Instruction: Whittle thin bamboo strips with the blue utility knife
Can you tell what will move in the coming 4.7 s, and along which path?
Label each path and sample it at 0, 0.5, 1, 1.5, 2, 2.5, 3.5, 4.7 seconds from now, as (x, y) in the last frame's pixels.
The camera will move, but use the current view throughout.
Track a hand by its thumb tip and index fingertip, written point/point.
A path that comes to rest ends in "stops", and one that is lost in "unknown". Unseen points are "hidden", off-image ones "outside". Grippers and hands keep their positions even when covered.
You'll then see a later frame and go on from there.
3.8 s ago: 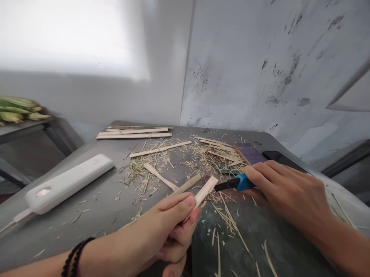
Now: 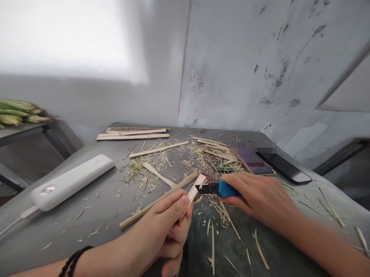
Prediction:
blue utility knife: (225, 189) (228, 185) (271, 146) (227, 191) (223, 204) (223, 195) (221, 199) (226, 190)
short flat bamboo strip: (193, 193) (193, 192) (199, 196) (184, 187) (195, 197) (193, 192) (191, 196) (194, 200)
left hand: (195, 198)/(191, 218) (191, 196)/(190, 213) (199, 203)/(191, 227) (187, 191)/(182, 208) (194, 200)/(190, 216) (198, 196)/(186, 215) (191, 200)/(189, 214) (198, 203)/(188, 226)
right hand: (223, 195)/(225, 185) (223, 193)/(228, 181) (266, 149)/(272, 147) (223, 200)/(223, 189) (219, 216)/(218, 201) (221, 204)/(222, 191) (222, 212)/(214, 197) (222, 196)/(225, 184)

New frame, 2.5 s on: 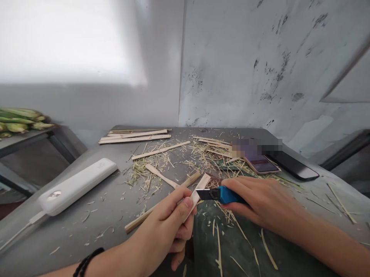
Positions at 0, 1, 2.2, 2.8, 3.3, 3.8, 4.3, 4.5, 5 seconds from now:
blue utility knife: (227, 195) (225, 200) (230, 190) (240, 185) (226, 208) (230, 193) (240, 184) (313, 130) (231, 212)
short flat bamboo strip: (197, 194) (194, 198) (198, 201) (198, 203) (199, 204) (200, 205) (203, 200) (207, 210) (198, 197)
left hand: (201, 198)/(190, 217) (195, 201)/(193, 216) (202, 205)/(193, 228) (197, 205)/(192, 227) (204, 209)/(190, 230) (205, 207)/(193, 230) (204, 209)/(191, 233) (203, 214)/(192, 240) (200, 201)/(195, 217)
right hand: (225, 204)/(226, 191) (227, 213)/(218, 197) (226, 196)/(229, 184) (234, 192)/(230, 179) (224, 217)/(220, 203) (228, 199)/(228, 186) (244, 179)/(244, 168) (291, 136)/(294, 131) (234, 230)/(223, 207)

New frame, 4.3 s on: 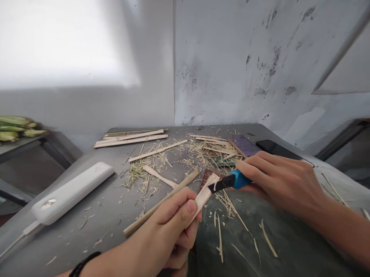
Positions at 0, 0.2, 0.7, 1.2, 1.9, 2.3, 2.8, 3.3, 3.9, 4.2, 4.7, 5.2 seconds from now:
blue utility knife: (239, 179) (308, 121) (230, 208) (227, 198) (244, 154) (224, 196) (223, 190) (226, 183) (232, 174) (234, 172) (238, 169) (289, 132)
short flat bamboo strip: (202, 198) (206, 208) (197, 195) (197, 198) (193, 194) (196, 195) (196, 195) (196, 193) (197, 189) (199, 189) (204, 192) (198, 193)
left hand: (203, 206)/(191, 231) (202, 211)/(192, 239) (198, 199)/(194, 215) (196, 200)/(194, 219) (196, 200)/(191, 215) (197, 203)/(194, 221) (200, 199)/(198, 215) (199, 198)/(199, 215) (196, 192)/(197, 212) (196, 194)/(198, 212) (201, 199)/(202, 221) unknown
right hand: (242, 174)/(242, 163) (287, 129)/(290, 123) (234, 226)/(222, 203) (229, 209)/(223, 195) (241, 164)/(243, 157) (226, 205)/(220, 196) (224, 198)/(224, 186) (228, 194)/(227, 178) (235, 179)/(234, 167) (236, 174)/(235, 163) (238, 172)/(238, 162) (277, 139)/(280, 130)

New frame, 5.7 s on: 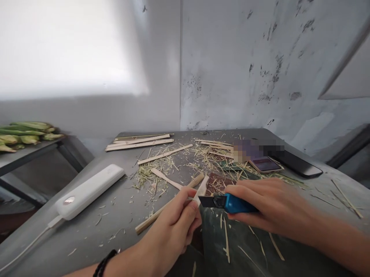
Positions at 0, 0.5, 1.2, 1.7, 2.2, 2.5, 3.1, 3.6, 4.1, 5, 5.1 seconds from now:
blue utility knife: (232, 203) (232, 200) (243, 187) (308, 134) (234, 212) (231, 207) (231, 200) (236, 192) (243, 184) (244, 175) (244, 171)
short flat bamboo strip: (199, 195) (203, 200) (212, 203) (216, 222) (203, 201) (204, 202) (204, 206) (207, 203) (210, 203) (196, 201) (195, 200)
left hand: (203, 201)/(201, 213) (207, 200)/(200, 224) (210, 203)/(200, 230) (214, 219)/(202, 250) (207, 204)/(199, 227) (206, 208)/(200, 228) (204, 206)/(198, 228) (211, 203)/(199, 228) (212, 204)/(199, 220) (198, 193)/(211, 204) (196, 191)/(210, 205)
right hand: (233, 214)/(230, 197) (233, 209)/(227, 193) (245, 185)/(239, 178) (285, 142)/(288, 127) (232, 227)/(228, 207) (231, 220)/(225, 202) (232, 207)/(229, 192) (239, 195)/(234, 183) (243, 185)/(238, 177) (240, 183)/(235, 171) (243, 178)/(237, 167)

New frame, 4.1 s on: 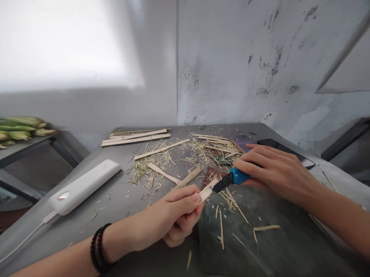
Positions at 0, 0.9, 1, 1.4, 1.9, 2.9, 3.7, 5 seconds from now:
blue utility knife: (238, 175) (238, 167) (239, 163) (240, 154) (212, 160) (216, 170) (249, 151) (231, 184)
short flat bamboo strip: (204, 195) (190, 193) (190, 192) (188, 184) (192, 185) (195, 179) (201, 186) (200, 186)
left hand: (206, 195)/(193, 211) (192, 186)/(205, 195) (191, 183)/(205, 196) (196, 190)/(203, 190) (200, 191)/(203, 203) (207, 185)/(202, 176) (209, 199)/(210, 203) (202, 187)/(205, 205)
right hand: (238, 177)/(233, 169) (235, 174)/(230, 163) (238, 170)/(232, 159) (237, 164)/(233, 160) (216, 172)/(212, 159) (224, 176)/(228, 169) (259, 153)/(253, 153) (226, 181)/(214, 177)

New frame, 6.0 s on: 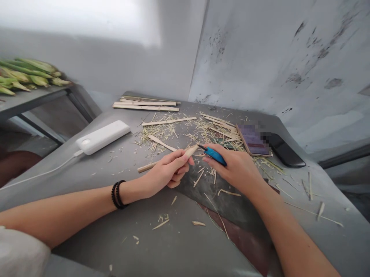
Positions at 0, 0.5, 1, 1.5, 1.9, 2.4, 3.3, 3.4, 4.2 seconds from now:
blue utility knife: (212, 154) (200, 160) (204, 160) (206, 162) (207, 162) (211, 164) (222, 166) (223, 166) (243, 143)
short flat bamboo strip: (188, 153) (184, 150) (184, 154) (186, 157) (188, 159) (190, 161) (190, 171) (191, 170) (187, 189)
left hand: (192, 156)/(192, 166) (184, 152)/(181, 166) (185, 159)/(178, 173) (187, 169)/(176, 178) (186, 169)/(174, 177) (187, 171)/(171, 178) (189, 175)/(175, 185) (189, 175)/(176, 186) (191, 178)/(187, 202)
right hand: (205, 158)/(203, 148) (197, 163)/(197, 157) (202, 160)/(198, 155) (202, 157)/(202, 154) (203, 155)/(205, 155) (206, 154)/(209, 157) (217, 155)/(219, 156) (217, 155)/(219, 157) (231, 140)/(233, 137)

